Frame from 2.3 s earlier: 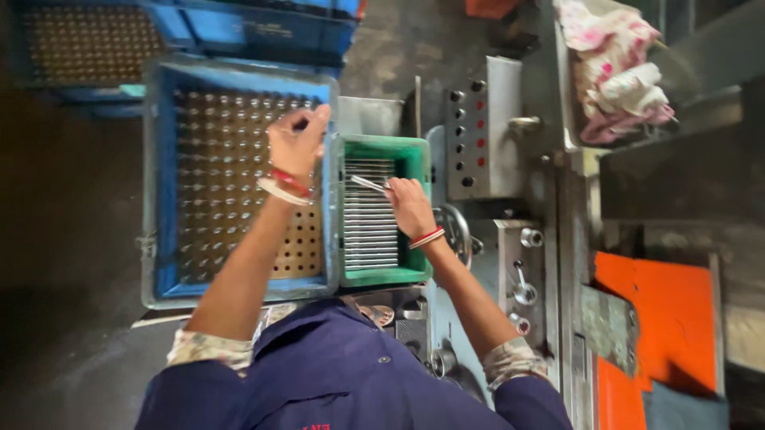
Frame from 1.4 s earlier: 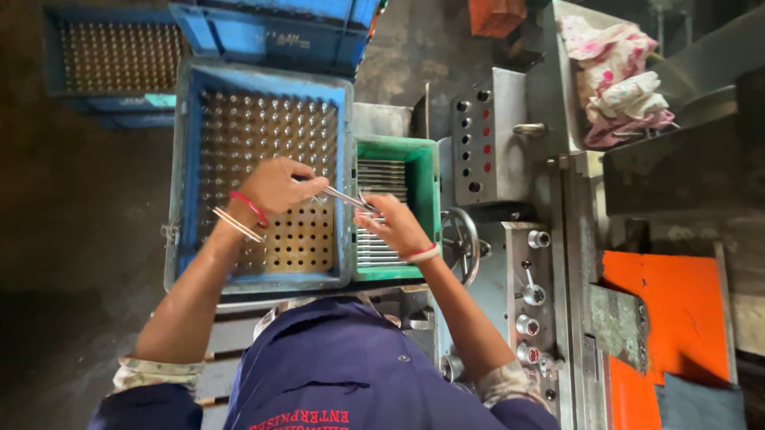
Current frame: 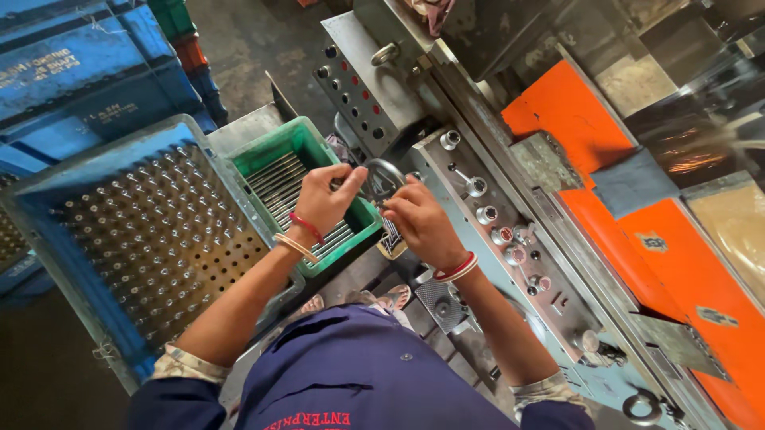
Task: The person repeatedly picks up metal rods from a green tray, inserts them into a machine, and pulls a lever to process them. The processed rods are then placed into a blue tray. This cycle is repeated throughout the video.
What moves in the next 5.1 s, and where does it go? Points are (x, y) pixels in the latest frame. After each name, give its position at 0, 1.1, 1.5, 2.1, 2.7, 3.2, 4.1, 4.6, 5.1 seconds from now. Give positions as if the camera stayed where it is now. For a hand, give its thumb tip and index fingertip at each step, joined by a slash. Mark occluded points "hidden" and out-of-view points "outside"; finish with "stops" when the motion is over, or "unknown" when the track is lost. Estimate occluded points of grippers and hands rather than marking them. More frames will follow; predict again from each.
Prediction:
polished steel rod: (371, 198) (301, 185) (339, 192) (671, 110) hidden hidden hidden hidden hidden
left hand: (364, 172)/(357, 185) (299, 164)/(300, 171) (349, 150)/(349, 151) (741, 65)/(738, 67) (690, 156)/(689, 156) (670, 184)/(669, 183) (666, 189)/(663, 188) (665, 187)/(662, 186) (697, 168)/(692, 171)
right hand: (387, 215)/(386, 209) (453, 255)/(455, 279) (500, 369)/(505, 379) outside outside outside outside stops

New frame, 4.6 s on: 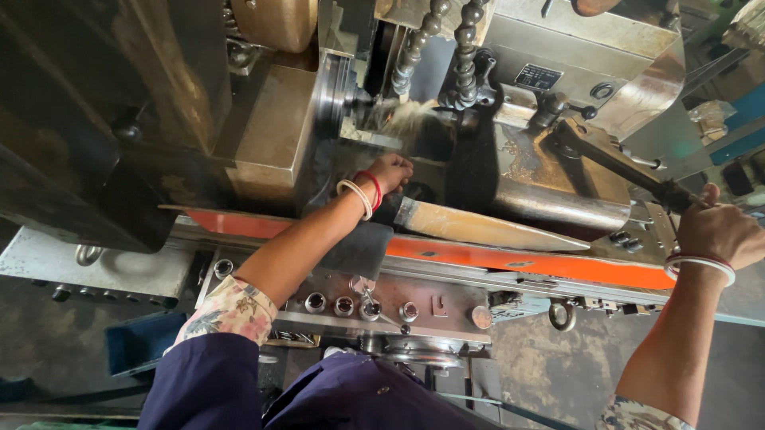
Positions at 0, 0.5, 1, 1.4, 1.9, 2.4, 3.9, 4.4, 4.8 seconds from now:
polished steel rod: hidden hidden (419, 160) (417, 161) (418, 156) (418, 155) (415, 118) (412, 117) (412, 110)
polished steel rod: (404, 105) (404, 105) (416, 112) (417, 112) (416, 114) (411, 118) (396, 119) (397, 134) (397, 150)
left hand: (415, 168)/(414, 167) (419, 141)/(418, 145) (414, 96)/(418, 106) (410, 94)/(412, 110) (396, 90)/(410, 102) (389, 98)/(396, 106) (383, 97)/(384, 93) (380, 99)/(383, 97) (394, 113)/(393, 102)
right hand: (713, 194)/(714, 234) (712, 189)/(713, 232) (716, 193)/(715, 235) (717, 199)/(716, 240) (717, 204)/(718, 241) (696, 210)/(697, 250) (699, 210)/(701, 254) (693, 214)/(737, 197) (584, 305)/(567, 299)

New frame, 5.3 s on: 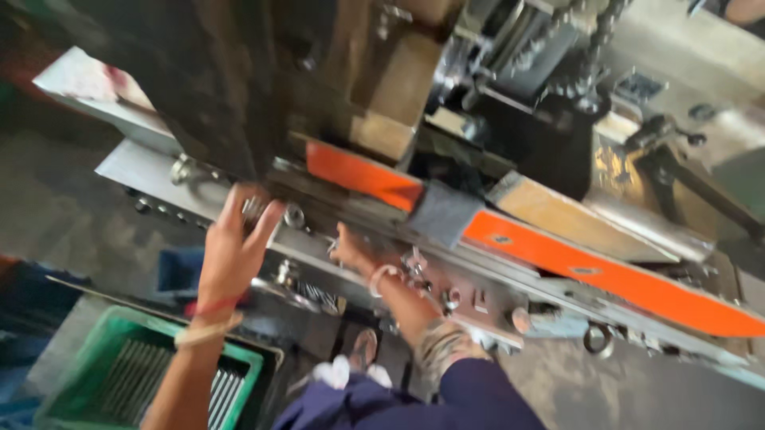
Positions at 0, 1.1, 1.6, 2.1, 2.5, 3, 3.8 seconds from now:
polished steel rod: (253, 213) (175, 356) (152, 384) (164, 361) (110, 407) (145, 347) hidden
left hand: (276, 210)/(262, 204) (157, 338)/(164, 350) (127, 370)/(133, 383) (84, 388)/(106, 403) outside outside (101, 395)/(130, 401)
right hand: (323, 256)/(328, 219) (189, 344)/(188, 364) (166, 366)/(170, 388) (145, 400)/(163, 390) (132, 385)/(130, 386) (136, 349)/(136, 343) (176, 413)/(193, 406)

